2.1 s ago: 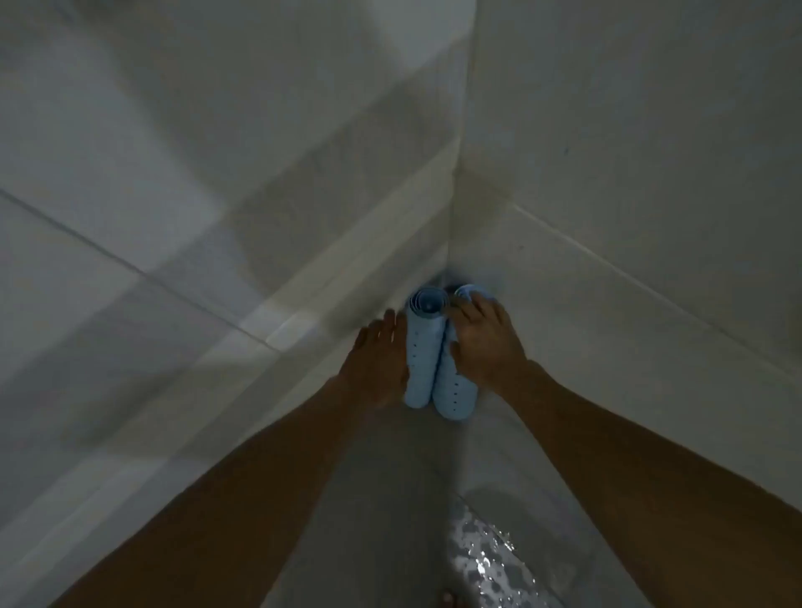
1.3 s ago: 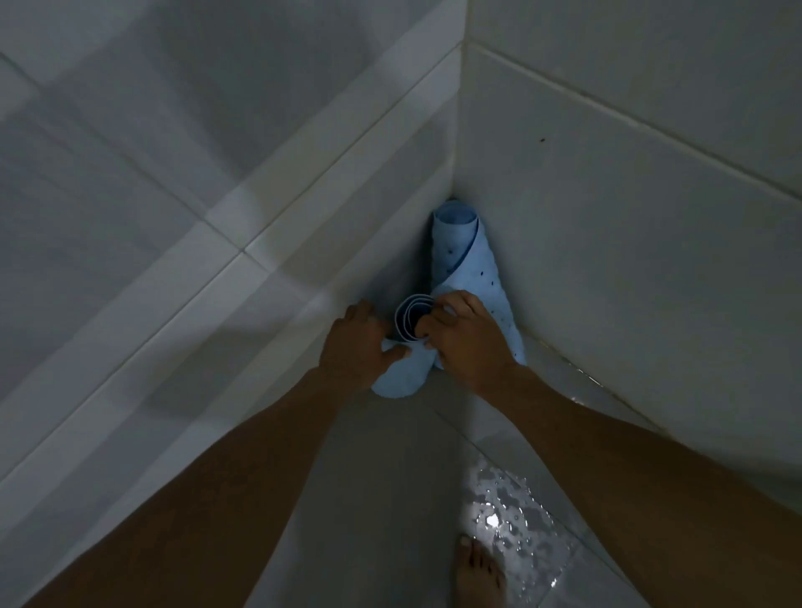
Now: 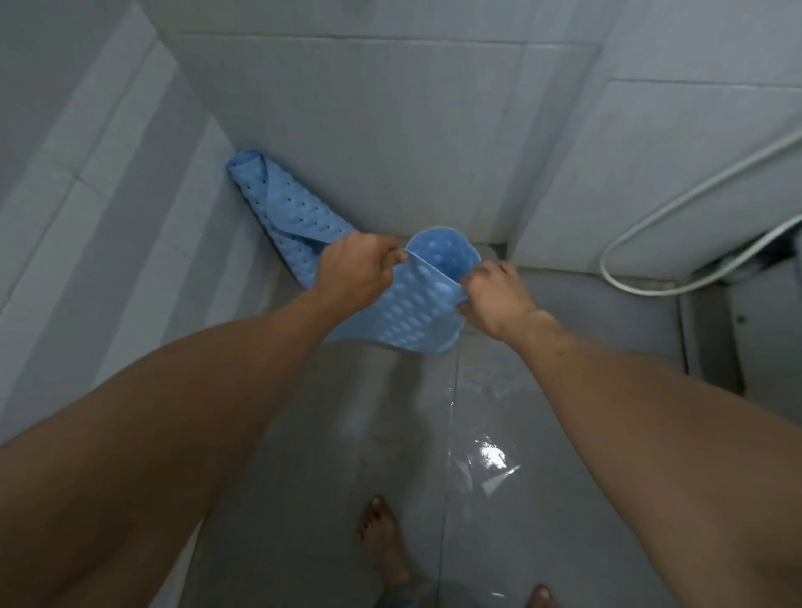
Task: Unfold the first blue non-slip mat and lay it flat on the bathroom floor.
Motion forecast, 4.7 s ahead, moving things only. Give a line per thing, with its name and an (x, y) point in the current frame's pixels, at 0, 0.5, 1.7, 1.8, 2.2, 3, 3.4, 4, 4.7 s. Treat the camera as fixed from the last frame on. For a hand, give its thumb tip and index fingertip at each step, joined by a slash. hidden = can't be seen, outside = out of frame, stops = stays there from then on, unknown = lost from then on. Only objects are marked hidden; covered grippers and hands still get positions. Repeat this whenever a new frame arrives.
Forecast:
blue non-slip bath mat: (407, 305) (525, 344) (485, 406) (487, 403) (491, 406) (485, 373) (494, 374) (484, 371) (487, 368)
left hand: (405, 248)/(392, 263) (517, 226)/(488, 244) (404, 327)/(396, 329) (404, 326)/(396, 328) (444, 360)/(432, 335) (452, 370)/(434, 347) (455, 371)/(435, 348) (451, 377)/(431, 350) (416, 307)/(407, 288)
right hand: (463, 302)/(465, 287) (619, 368)/(614, 346) (544, 359)/(573, 344) (545, 353)/(571, 339) (532, 382)/(542, 362) (517, 374)/(528, 352) (519, 374)/(529, 352) (516, 374)/(527, 351) (444, 321)/(453, 303)

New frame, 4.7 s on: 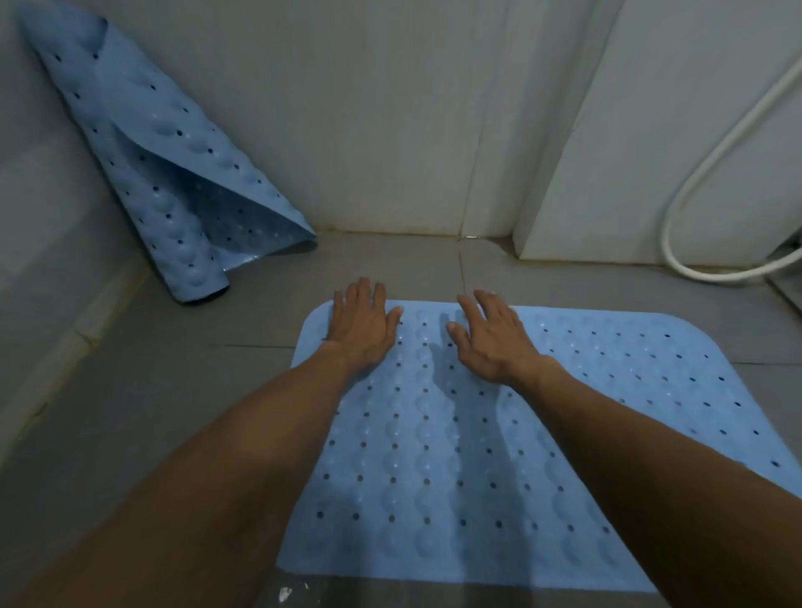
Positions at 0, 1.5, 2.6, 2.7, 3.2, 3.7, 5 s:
left hand: (396, 305)/(377, 280) (393, 320)/(373, 295) (421, 327)/(391, 301) (467, 332)/(433, 304) (581, 340)/(548, 312) (582, 341)/(548, 311) (570, 356)/(539, 327)
right hand: (453, 321)/(462, 293) (418, 323)/(434, 298) (469, 321)/(473, 295) (521, 326)/(524, 299) (631, 344)/(632, 319) (626, 343)/(633, 325) (619, 350)/(629, 326)

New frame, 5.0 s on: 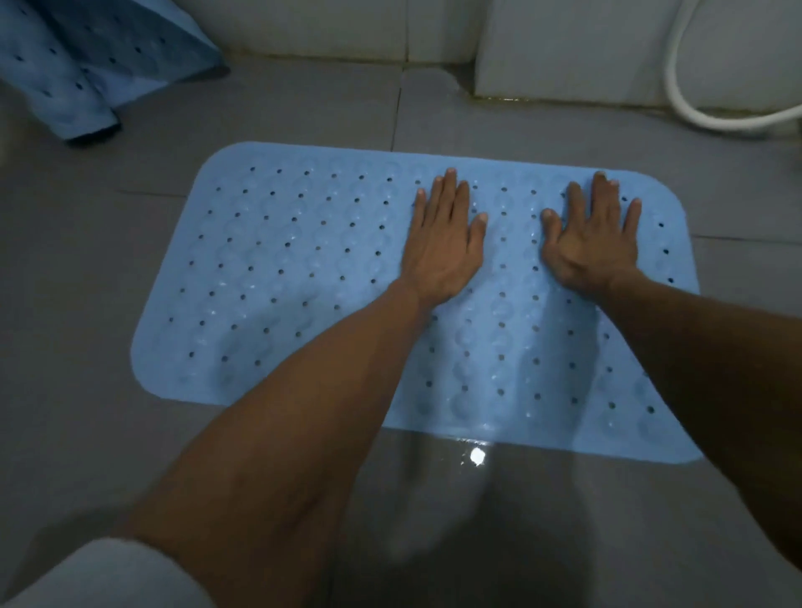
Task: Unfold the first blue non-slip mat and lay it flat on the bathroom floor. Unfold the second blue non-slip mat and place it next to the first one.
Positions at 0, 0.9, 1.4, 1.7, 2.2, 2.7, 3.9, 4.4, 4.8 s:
blue non-slip bath mat: (88, 50) (88, 50) (88, 50) (88, 50) (88, 50) (88, 50) outside outside outside
left hand: (478, 216)/(457, 181) (386, 285)/(356, 243) (387, 287)/(357, 243) (387, 289)/(356, 244) (385, 290)/(358, 251) (269, 210)/(234, 161) outside outside outside
right hand: (550, 214)/(579, 186) (426, 294)/(459, 258) (426, 298)/(460, 259) (426, 298)/(459, 259) (425, 298)/(458, 259) (337, 161)/(361, 137) outside outside outside

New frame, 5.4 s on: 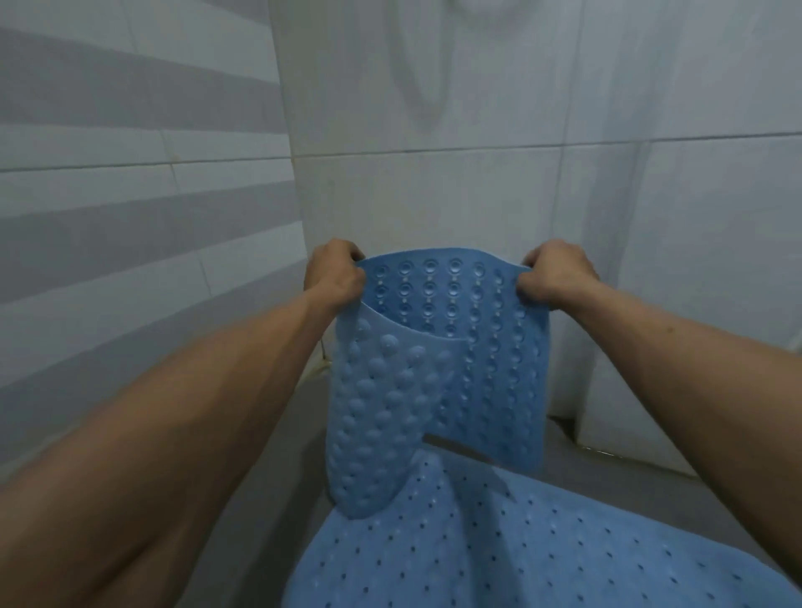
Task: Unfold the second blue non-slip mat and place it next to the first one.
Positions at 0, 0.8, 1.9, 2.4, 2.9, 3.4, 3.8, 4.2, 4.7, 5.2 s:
blue non-slip bath mat: (426, 364) (426, 474) (520, 446) outside outside outside outside outside outside outside
left hand: (347, 271)/(361, 261) (286, 395)/(280, 393) (343, 388)/(363, 382) outside outside outside outside outside outside outside
right hand: (527, 288)/(523, 285) (480, 368)/(492, 372) outside outside outside outside outside outside outside outside

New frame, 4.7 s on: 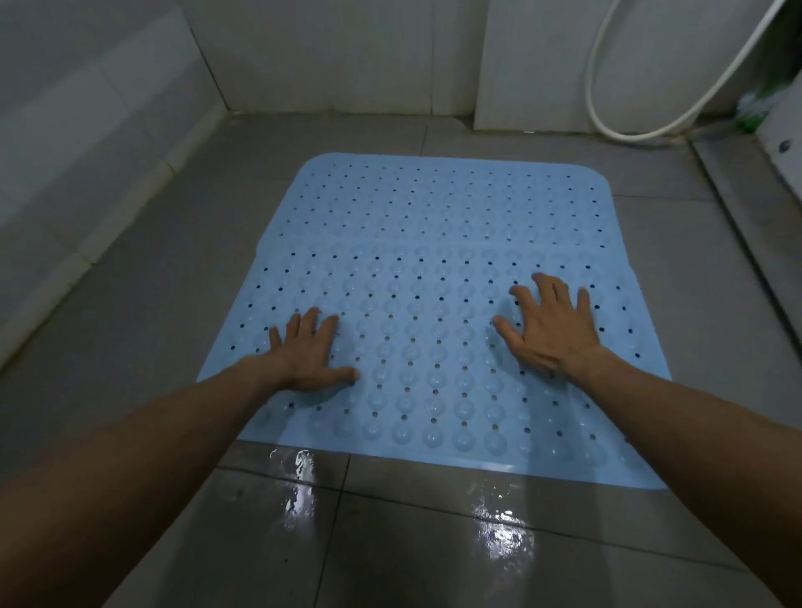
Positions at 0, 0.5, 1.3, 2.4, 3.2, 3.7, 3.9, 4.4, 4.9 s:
blue non-slip bath mat: (441, 351) (432, 360) (411, 417) (393, 407) (407, 412) (409, 412) (411, 415) (415, 410) (415, 410)
left hand: (359, 369)/(333, 314) (379, 322)/(356, 289) (354, 371)/(335, 329) (376, 352)/(351, 309) (377, 351)/(352, 308) (377, 351)/(353, 309) (355, 333)/(340, 300) (314, 311)/(301, 282) (309, 306)/(302, 276)
right hand: (498, 317)/(515, 292) (461, 312)/(482, 282) (446, 365)/(473, 328) (482, 347)/(505, 315) (482, 349)/(506, 317) (479, 350)/(504, 317) (468, 345)/(495, 313) (329, 313)/(353, 286) (327, 306)/(359, 278)

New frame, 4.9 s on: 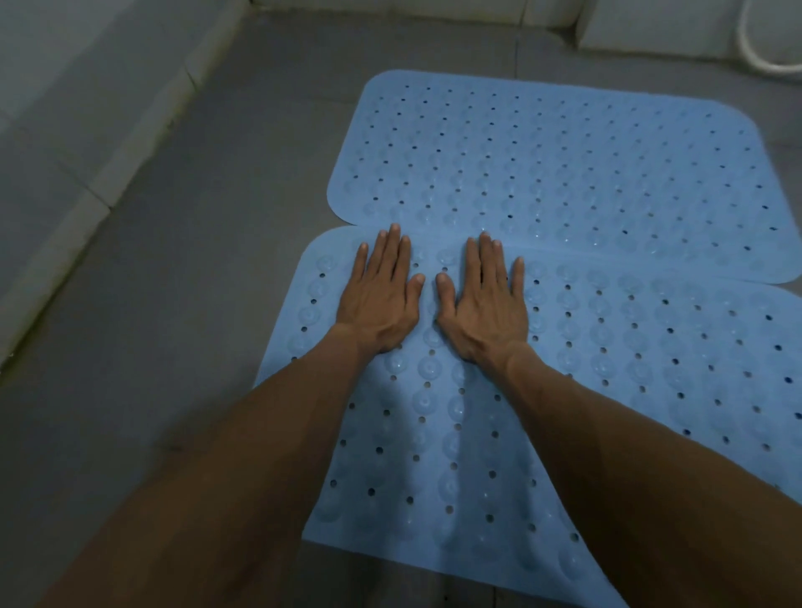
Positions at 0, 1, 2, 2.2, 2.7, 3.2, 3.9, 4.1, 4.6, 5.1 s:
left hand: (417, 275)/(401, 235) (415, 277)/(399, 239) (617, 293)/(586, 251) (671, 306)/(635, 263) (666, 311)/(635, 269) (667, 312)/(633, 269) (618, 347)/(580, 304) (570, 401)/(533, 349) (543, 421)/(507, 362) (543, 419)/(507, 362)
right hand: (444, 276)/(476, 239) (446, 275)/(479, 241) (700, 311)/(719, 275) (724, 315)/(740, 280) (722, 312)/(731, 280) (713, 313)/(725, 282) (686, 346)/(704, 307) (620, 404)/(640, 356) (585, 437)/(608, 385) (582, 433)/(605, 382)

